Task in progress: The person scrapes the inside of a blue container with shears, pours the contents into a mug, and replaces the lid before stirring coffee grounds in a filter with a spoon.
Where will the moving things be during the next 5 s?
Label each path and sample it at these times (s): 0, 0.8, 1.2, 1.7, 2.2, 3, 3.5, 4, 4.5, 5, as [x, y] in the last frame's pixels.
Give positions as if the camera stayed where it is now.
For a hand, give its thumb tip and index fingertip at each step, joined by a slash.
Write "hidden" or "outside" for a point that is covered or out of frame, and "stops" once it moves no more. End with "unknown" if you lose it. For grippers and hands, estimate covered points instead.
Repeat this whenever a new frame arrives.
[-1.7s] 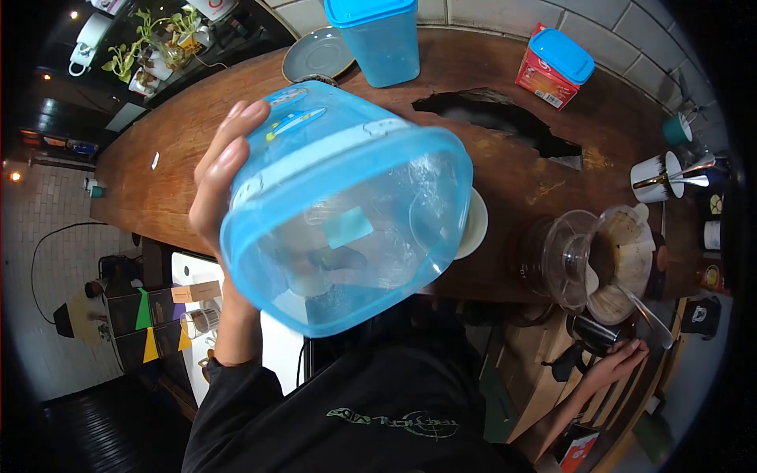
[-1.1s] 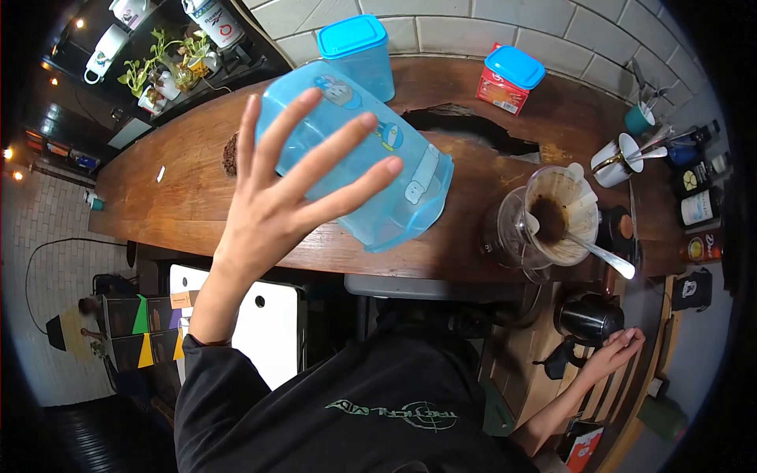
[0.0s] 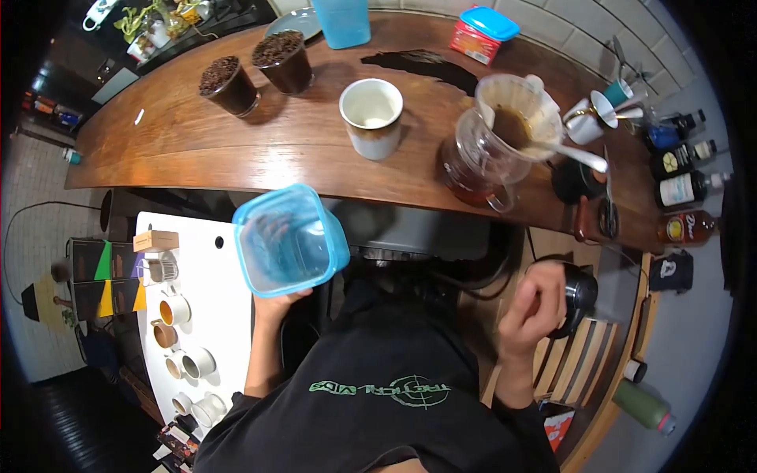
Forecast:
translucent blue plastic container: [291, 241] [292, 275] [271, 264] [336, 276] [345, 287] [337, 284] [361, 267] [382, 319] [369, 344] [353, 352]
blue plastic lid: [490, 22] [490, 22] [490, 22] [488, 21] [484, 20] [487, 10] hidden [436, 329] [389, 316] [363, 318]
left hand: [316, 292]/[256, 212] [281, 332]/[268, 247] [242, 314]/[248, 236] [329, 337]/[322, 244] [348, 343]/[325, 257] [343, 338]/[313, 257] [346, 312]/[331, 236] [360, 334]/[383, 280] [357, 341]/[364, 295] [334, 326]/[358, 303]
right hand: [529, 279]/[526, 282] [297, 275]/[294, 272] unknown

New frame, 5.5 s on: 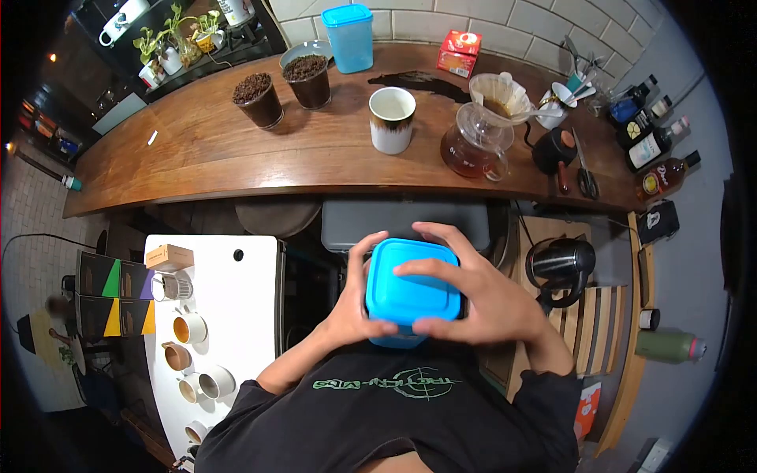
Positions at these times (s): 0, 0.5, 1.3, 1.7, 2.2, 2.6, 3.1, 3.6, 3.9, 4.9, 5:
translucent blue plastic container: [402, 319] [513, 20] [413, 24] [412, 35] stops
blue plastic lid: [413, 281] outside outside [412, 10] stops
black kettle lid with wooden knob: [564, 142] [564, 142] [564, 142] [564, 142] [564, 142] [566, 140] [601, 130] [591, 155] [581, 162] stops
left hand: [406, 336]/[377, 231] [455, 234]/[273, 83] [325, 175]/[318, 163] [365, 158]/[331, 132] [415, 136]/[389, 99] [413, 145]/[384, 106] [411, 146]/[380, 107] stops
right hand: [419, 329]/[405, 272] [610, 95]/outside [419, 14]/outside [421, 19]/[415, 1] [603, 0]/[601, 8] [584, 140]/[586, 128] [610, 126]/[613, 118] [598, 153]/[602, 143] [588, 153]/[589, 148] [597, 152]/[598, 142] [590, 152]/[593, 141]

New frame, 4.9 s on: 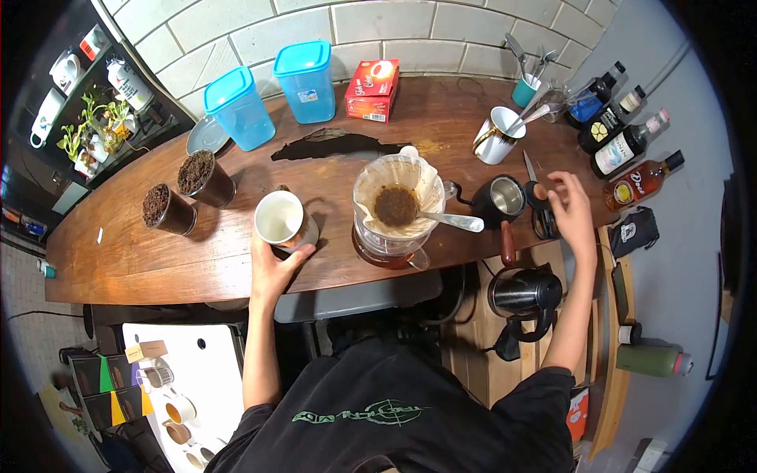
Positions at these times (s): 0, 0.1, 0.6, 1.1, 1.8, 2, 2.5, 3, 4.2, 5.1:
white mug with gold handle: [284, 220] [283, 220] [284, 221] [283, 220] [285, 220] [281, 235] [250, 283] [257, 282] [240, 230] [241, 229]
black kettle lid with wooden knob: [538, 194] [538, 195] [536, 195] [531, 177] [509, 192] stops
left hand: [311, 248]/[278, 213] [310, 248]/[278, 213] [311, 247]/[279, 213] [311, 247]/[280, 211] [311, 245]/[273, 206] [307, 254]/[260, 213] [294, 284]/[223, 241] [295, 296]/[224, 254] [272, 247]/[230, 218] [387, 272]/[345, 198]
right hand: [553, 193]/[555, 180] [544, 191]/[547, 177] [534, 201]/[537, 184] [538, 190]/[540, 163] [554, 195]/[559, 203] [559, 240]/[562, 251] [552, 270]/[544, 276] [531, 271]/[528, 270] [481, 288]/[477, 282] [507, 301]/[499, 297]

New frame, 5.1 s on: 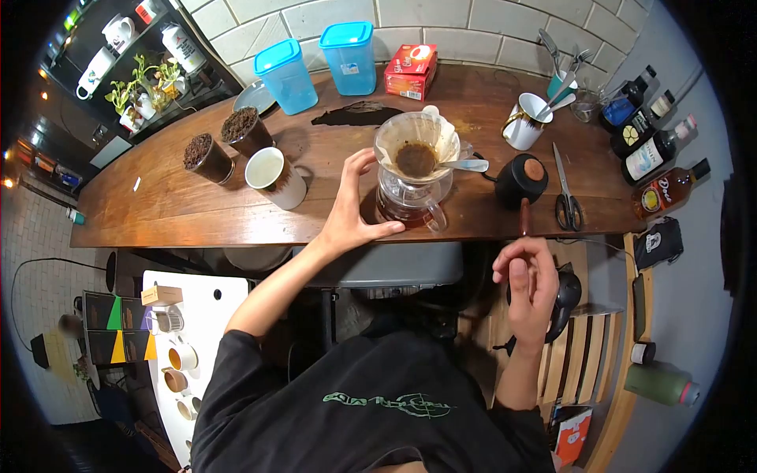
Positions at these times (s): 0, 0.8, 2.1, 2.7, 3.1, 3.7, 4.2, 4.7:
metal spoon: [452, 164] [453, 159] [431, 159] [437, 160] [442, 154] [441, 152] [429, 156] [431, 145]
left hand: [403, 227]/[372, 151] [404, 211]/[394, 152] [401, 211]/[395, 151] unknown
right hand: [514, 257]/[508, 256] [472, 133]/[474, 165] [422, 158]/[444, 150] [433, 155]/[448, 154] [443, 145]/[459, 146] [439, 145]/[452, 146] [426, 148]/[442, 149] [430, 133]/[441, 137]

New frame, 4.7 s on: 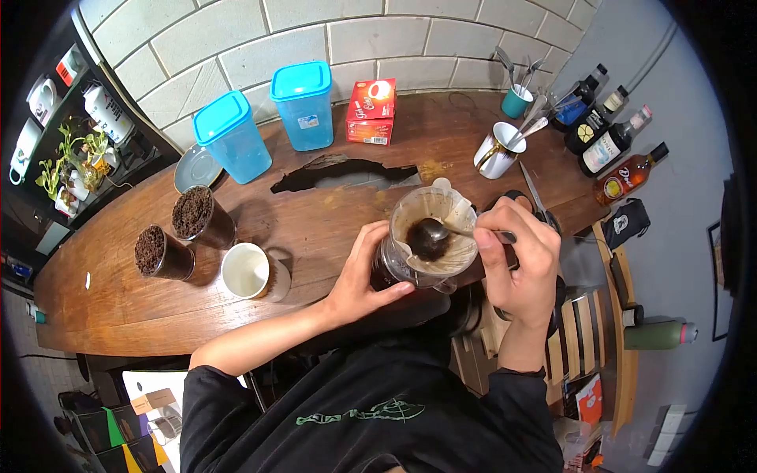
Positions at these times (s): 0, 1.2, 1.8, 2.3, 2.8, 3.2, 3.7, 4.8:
metal spoon: [461, 233] [456, 232] [462, 232] [466, 230] [478, 225] [477, 230] [480, 219] [484, 235]
right hand: [472, 230]/[483, 232] [475, 219]/[481, 225] [476, 222]/[486, 228] [483, 222]/[491, 229] [495, 217]/[503, 226] [495, 213]/[497, 232] [511, 202]/[504, 225] [488, 241]/[503, 235]

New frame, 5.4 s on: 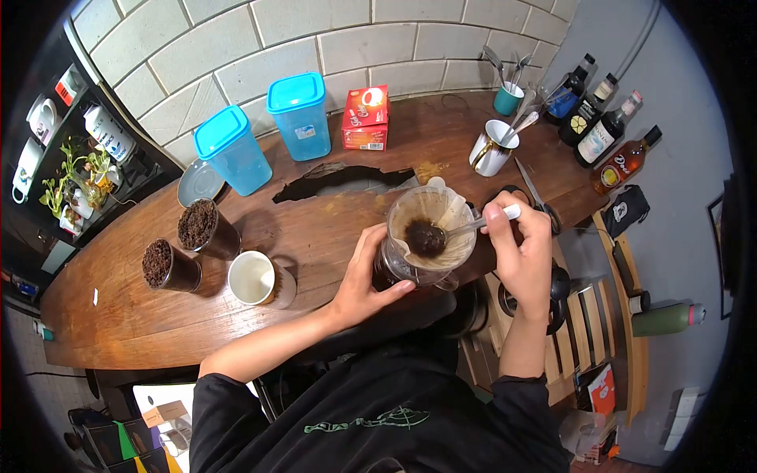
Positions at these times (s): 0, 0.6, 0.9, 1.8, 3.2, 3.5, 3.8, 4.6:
metal spoon: [468, 227] [468, 232] [460, 239] [462, 222] [455, 242] [451, 245] stops
right hand: [489, 205]/[493, 229] [474, 235]/[488, 233] [471, 241]/[482, 240] [479, 209]/[489, 220] [463, 243]/[474, 243] [458, 250]/[466, 247] [458, 256]/[467, 251] [458, 257]/[469, 254]

